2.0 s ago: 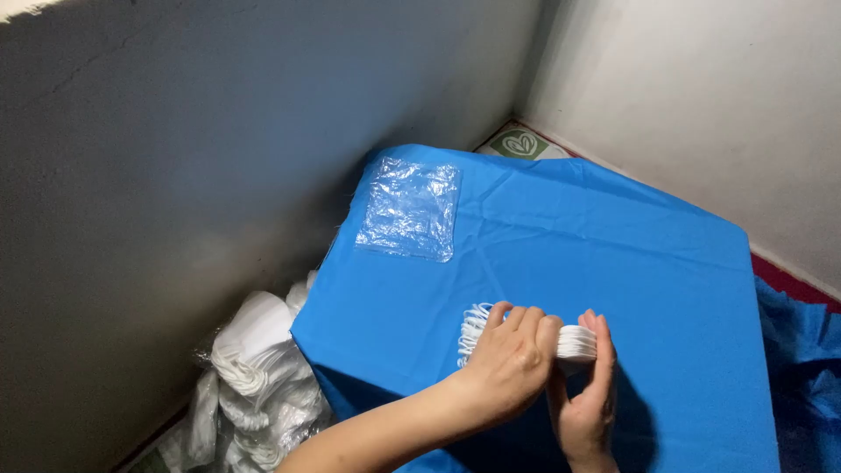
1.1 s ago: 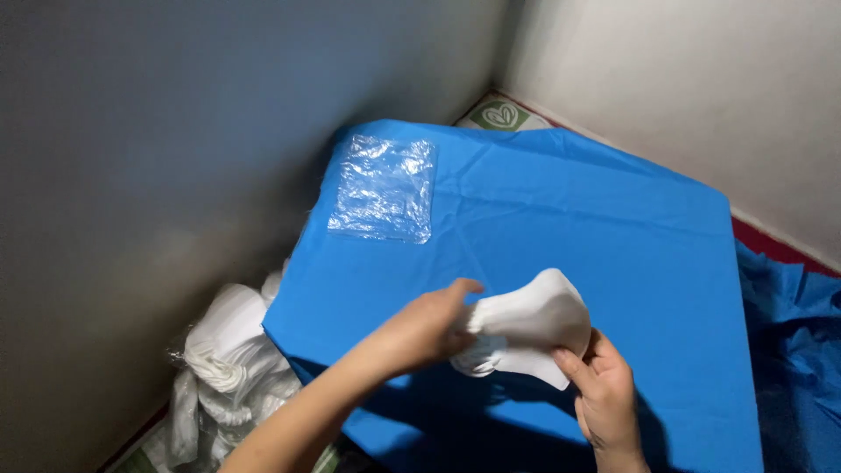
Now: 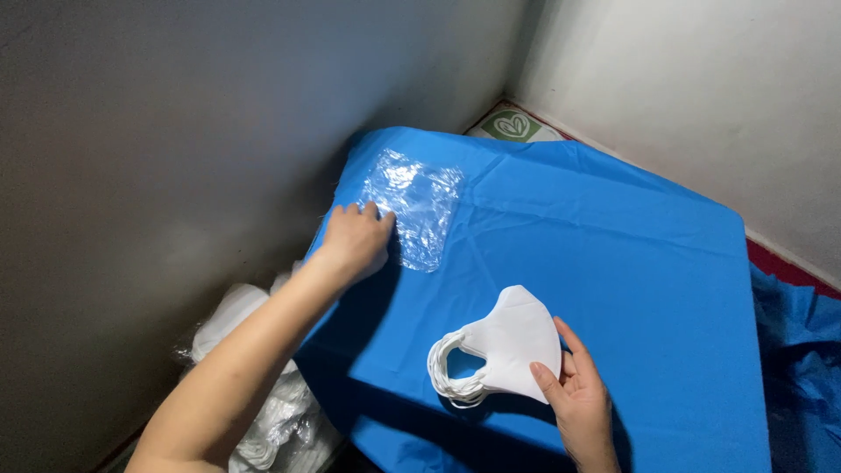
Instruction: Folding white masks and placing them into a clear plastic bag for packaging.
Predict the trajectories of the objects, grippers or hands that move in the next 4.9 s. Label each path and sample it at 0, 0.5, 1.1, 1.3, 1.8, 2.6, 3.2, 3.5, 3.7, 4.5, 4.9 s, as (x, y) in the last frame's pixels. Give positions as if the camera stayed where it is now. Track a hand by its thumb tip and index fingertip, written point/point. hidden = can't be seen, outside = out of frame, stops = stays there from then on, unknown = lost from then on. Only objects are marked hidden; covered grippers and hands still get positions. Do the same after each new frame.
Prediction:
stack of white masks: (503, 347) (500, 349) (499, 350) (497, 343) (501, 334) (500, 319) (501, 316) (502, 315) (511, 305) (513, 298) (514, 298)
clear plastic bag: (410, 210) (445, 220) (496, 251) (507, 260) (517, 255) (511, 263) (513, 268) (511, 266) (508, 263) (514, 266) (516, 267)
left hand: (378, 241)/(387, 217) (415, 246)/(418, 250) (463, 264)/(469, 264) (480, 276)/(480, 276) (496, 288)/(489, 286) (484, 298)/(463, 268) (461, 290)/(463, 284) (461, 299)/(464, 289) (461, 305)/(460, 289) (454, 291)/(455, 269) (454, 295)/(456, 274)
right hand: (536, 367)/(557, 321) (535, 369)/(557, 323) (531, 373)/(557, 325) (528, 362)/(554, 313) (526, 347)/(527, 319) (488, 392)/(514, 307) (533, 352)/(507, 297) (519, 346)/(491, 298) (529, 335)/(500, 291) (531, 322)/(485, 284) (533, 323)/(491, 283)

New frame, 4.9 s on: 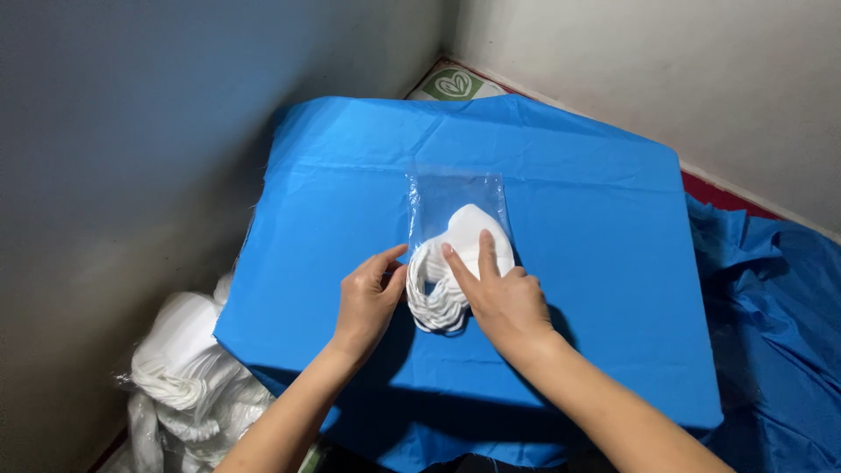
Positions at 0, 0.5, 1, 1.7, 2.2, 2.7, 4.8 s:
stack of white masks: (459, 263) (443, 230) (421, 209) (450, 221) (450, 221) (449, 231) hidden
clear plastic bag: (457, 230) (439, 218) (420, 220) (440, 237) (440, 237) (442, 234) hidden
left hand: (405, 267)/(405, 245) (406, 280)/(397, 239) (399, 290)/(387, 231) (418, 258)/(430, 222) (414, 284)/(440, 261) (413, 288)/(408, 273) (286, 270)/(267, 230)
right hand: (488, 283)/(441, 249) (456, 252)/(425, 212) (447, 240)/(427, 204) (473, 269)/(456, 237) (472, 341)/(473, 293) (481, 269)/(481, 277) (705, 368)/(709, 382)

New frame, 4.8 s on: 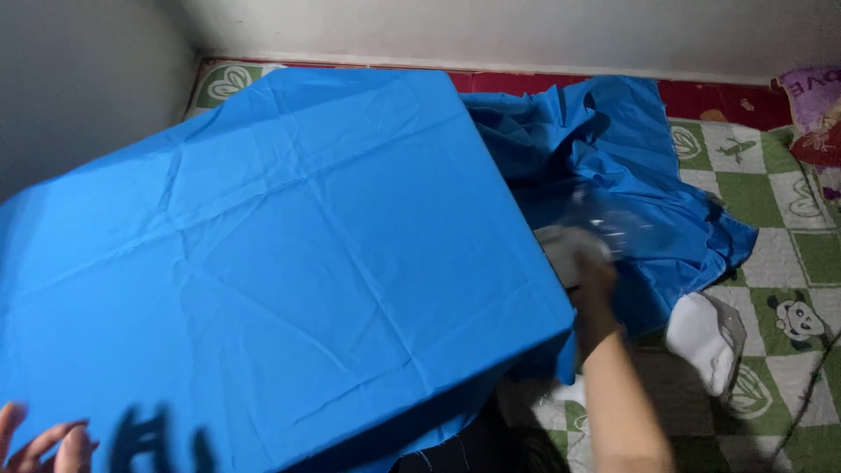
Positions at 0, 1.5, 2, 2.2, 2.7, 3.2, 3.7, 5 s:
crinkled clear plastic bag: (612, 226) (114, 283) (62, 300) stops
loose pile of white masks: (568, 252) (315, 315) (385, 244) (399, 240) (277, 291) stops
white face mask: hidden hidden hidden (465, 191) (428, 221) (315, 276) (316, 279) (300, 283)
left hand: (75, 430)/(15, 404) (46, 252)/(67, 258) (35, 263)/outside (224, 295)/(202, 263) (263, 306)/(262, 283) (265, 300)/(240, 260) (256, 298)/(254, 281) (242, 300)/(223, 273)
right hand: (578, 251)/(587, 259) (429, 253)/(437, 185) (458, 204)/(472, 151) (466, 201)/(484, 159) (457, 208)/(454, 204) (359, 247)/(347, 216) (363, 260)/(336, 252) (482, 206)/(490, 201)

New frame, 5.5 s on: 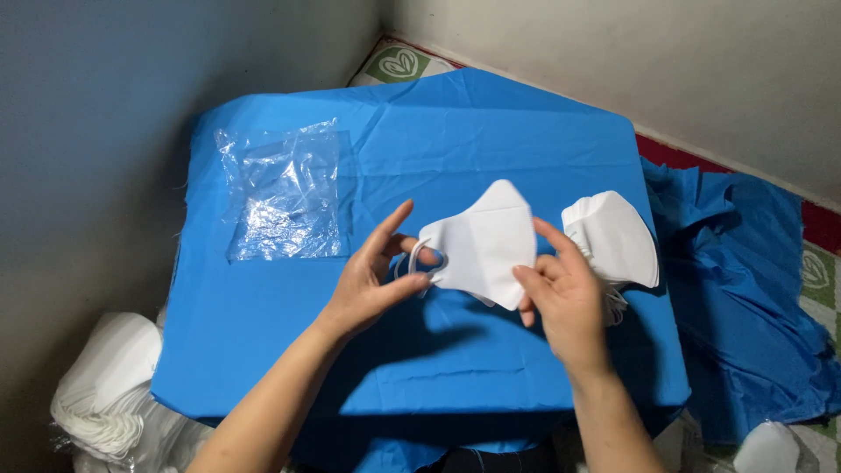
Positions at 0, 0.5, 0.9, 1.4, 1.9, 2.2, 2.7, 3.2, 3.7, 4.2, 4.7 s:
white face mask: (482, 247) (469, 250) (468, 253) (464, 257) (463, 250) (463, 250) (463, 250) hidden hidden hidden hidden
white face mask: (618, 238) (618, 238) (618, 238) (618, 238) (618, 238) (617, 235) (520, 255) (472, 252) stops
left hand: (427, 281)/(406, 200) (405, 250)/(414, 229) (403, 252)/(412, 239) (404, 251)/(411, 239) (414, 250)/(410, 237) (414, 250)/(410, 233) (443, 299)/(425, 212) (404, 251)/(415, 232) (411, 258)/(411, 237) stops
right hand: (518, 269)/(534, 223) (499, 269)/(499, 239) (497, 270)/(493, 247) (497, 278)/(495, 256) (621, 250)/(658, 235) (624, 255)/(662, 233) (580, 276)/(582, 251) (504, 270)/(507, 237) (519, 272)/(524, 276) (613, 253)/(656, 228) (648, 247)/(654, 234)

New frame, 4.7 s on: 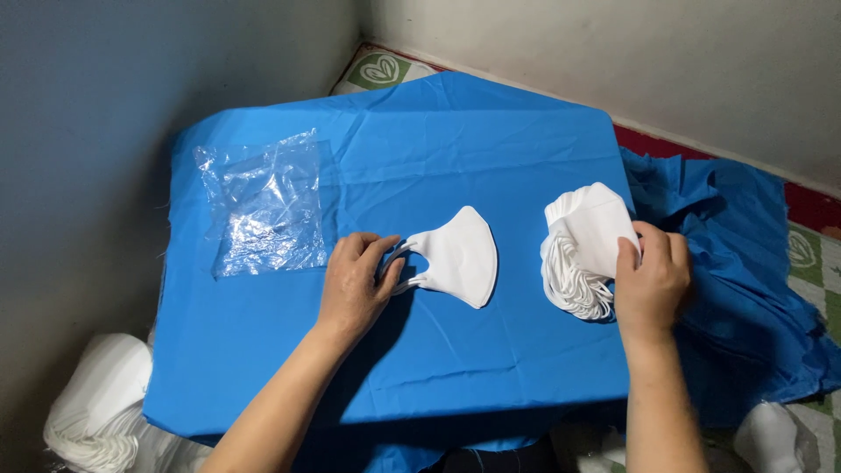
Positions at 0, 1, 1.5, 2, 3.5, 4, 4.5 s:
white face mask: (601, 231) (461, 249) (455, 255) (458, 254) hidden hidden hidden
white face mask: hidden (603, 233) (603, 233) (603, 233) (459, 248) (457, 254) (458, 255)
right hand: (631, 239)/(636, 226) (496, 263)/(501, 228) (484, 268)/(478, 247) (605, 245)/(636, 211) (496, 262)/(498, 231) (487, 267)/(479, 246) (604, 252)/(645, 209)

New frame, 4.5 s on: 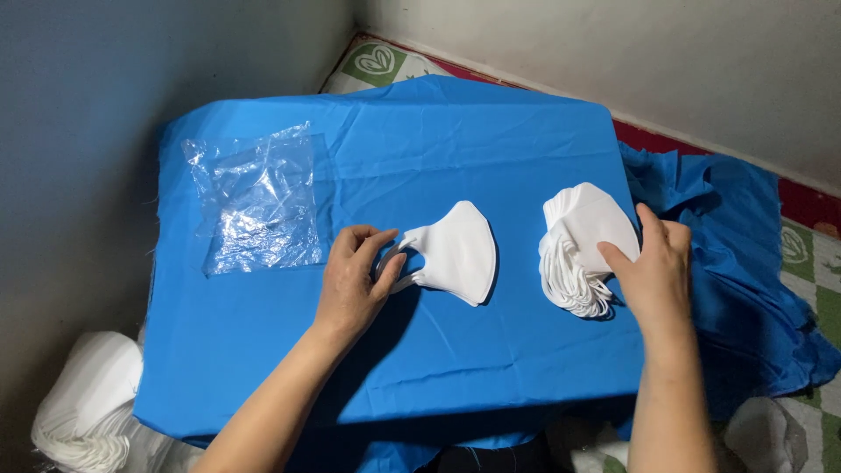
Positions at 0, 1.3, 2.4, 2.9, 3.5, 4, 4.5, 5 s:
white face mask: (601, 230) (460, 247) (456, 252) (456, 252) hidden hidden hidden hidden
white face mask: hidden (600, 229) (600, 229) (603, 228) (461, 245) (454, 251) stops
right hand: (603, 249)/(644, 206) (496, 262)/(499, 225) (597, 248)/(644, 213) (626, 236)/(637, 235) (497, 257)/(506, 218) (481, 264)/(473, 244) (552, 238)/(557, 218) (583, 251)/(624, 218)

